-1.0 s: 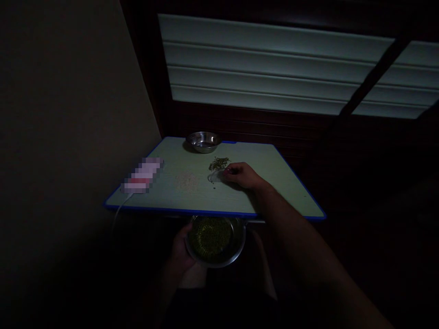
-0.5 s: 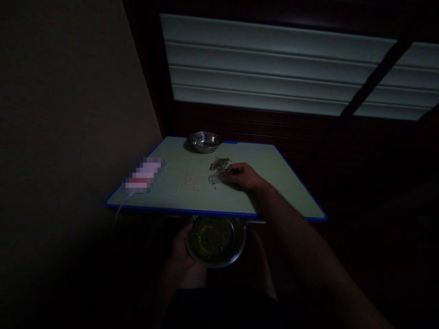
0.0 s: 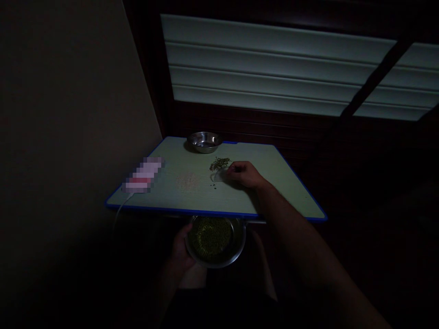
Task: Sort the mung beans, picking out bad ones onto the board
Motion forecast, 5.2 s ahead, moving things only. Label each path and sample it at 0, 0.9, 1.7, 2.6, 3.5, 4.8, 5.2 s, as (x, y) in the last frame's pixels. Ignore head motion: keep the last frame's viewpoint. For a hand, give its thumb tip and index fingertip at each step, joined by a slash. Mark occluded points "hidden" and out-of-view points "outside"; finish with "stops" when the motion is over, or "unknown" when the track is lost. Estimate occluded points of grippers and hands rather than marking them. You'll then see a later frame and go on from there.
clear plastic scraper: (219, 175) (220, 178) (214, 186) (210, 204) (240, 171) (215, 174) (203, 174)
right hand: (227, 176)/(228, 175) (227, 179)/(228, 178) (221, 189)/(223, 188) (221, 207)/(220, 207) (244, 177)/(245, 173) (218, 181)/(222, 181) (207, 181)/(210, 181)

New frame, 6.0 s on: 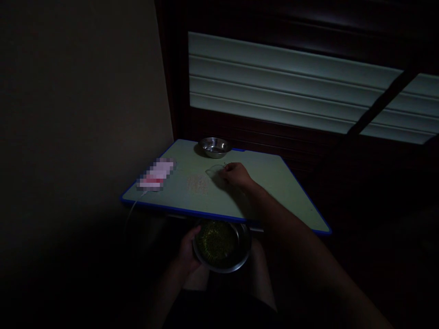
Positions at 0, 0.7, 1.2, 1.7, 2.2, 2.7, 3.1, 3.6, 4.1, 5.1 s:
clear plastic scraper: (215, 171) (245, 165) (244, 164) (240, 168) (239, 172) (248, 164) (242, 166) (240, 178) (248, 176) (246, 178)
left hand: (202, 228)/(207, 225) (203, 229)/(208, 225) (203, 229)/(207, 225) (203, 228)/(207, 224) (203, 229)/(207, 224) (202, 230)/(207, 225) (203, 230)/(209, 226) (208, 229)/(215, 225) (211, 227)/(218, 220) (211, 224)/(216, 220)
right hand: (221, 175)/(222, 176) (251, 170)/(249, 168) (249, 168)/(246, 164) (246, 170)/(243, 168) (245, 177)/(243, 175) (253, 167)/(250, 165) (247, 167)/(244, 165) (248, 180)/(243, 178) (255, 180)/(251, 177) (254, 181)/(249, 181)

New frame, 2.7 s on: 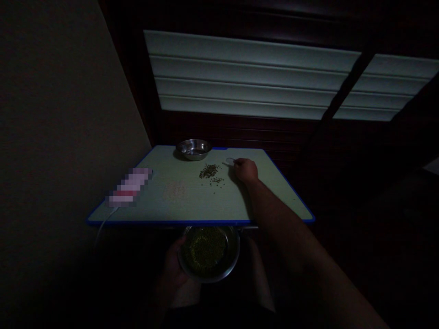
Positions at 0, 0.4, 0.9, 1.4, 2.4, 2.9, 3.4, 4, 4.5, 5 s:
steel bowl of mung beans: (209, 253) (210, 254) (214, 252) (217, 249) (215, 246) stops
clear plastic scraper: (230, 162) (225, 165) (223, 178) (230, 174) (228, 177) (227, 179) (223, 182) (218, 187) (218, 190) (216, 193)
left hand: (188, 239)/(192, 233) (189, 239)/(194, 234) (194, 237)/(201, 231) (196, 234)/(204, 226) (196, 231)/(202, 226) stops
right hand: (235, 165)/(232, 163) (230, 165)/(227, 164) (231, 178)/(226, 178) (238, 177)/(234, 175) (236, 179)/(232, 179) (234, 181)/(231, 181) (228, 184)/(226, 185) (226, 187)/(221, 181) (223, 188)/(221, 183) (221, 190)/(219, 186)

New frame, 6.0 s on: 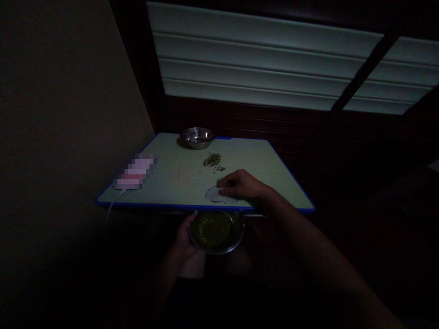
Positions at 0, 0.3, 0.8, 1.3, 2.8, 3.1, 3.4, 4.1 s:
clear plastic scraper: (215, 195) (215, 197) (214, 200) (230, 158) (231, 163) (230, 165) (231, 166) (235, 168)
right hand: (221, 194)/(218, 190) (221, 197)/(217, 193) (220, 200)/(218, 194) (237, 161)/(238, 160) (238, 163)/(237, 163) stops

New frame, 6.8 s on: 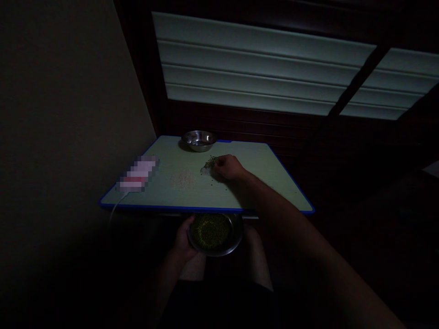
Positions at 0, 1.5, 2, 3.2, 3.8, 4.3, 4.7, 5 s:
clear plastic scraper: (207, 170) (201, 178) (202, 180) (227, 177) (212, 188) (206, 194) (205, 198) (203, 201)
left hand: (196, 217)/(202, 215) (195, 218)/(199, 216) (195, 217)/(201, 215) (195, 218)/(201, 212) (189, 217)/(197, 211) stops
right hand: (215, 168)/(216, 170) (210, 174)/(209, 174) (209, 177)/(209, 176) (234, 177)/(235, 177) (217, 190)/(221, 188) (212, 196)/(216, 196) (212, 200)/(216, 199) (213, 202)/(216, 201)

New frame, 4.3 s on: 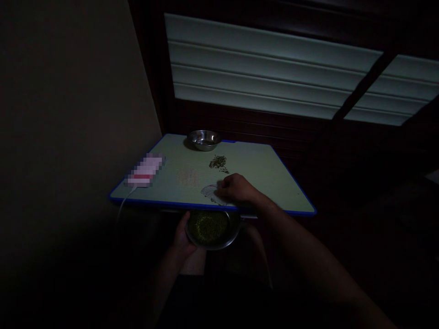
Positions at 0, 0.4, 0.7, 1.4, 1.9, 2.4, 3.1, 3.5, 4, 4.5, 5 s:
clear plastic scraper: (211, 192) (210, 196) (209, 198) (208, 196) (236, 164) (235, 166) (231, 169) (235, 170) stops
right hand: (217, 194)/(221, 194) (217, 198)/(221, 197) (218, 200)/(221, 199) (218, 197)/(222, 196) (243, 163)/(242, 159) (242, 167)/(239, 166) (238, 167)/(236, 168) stops

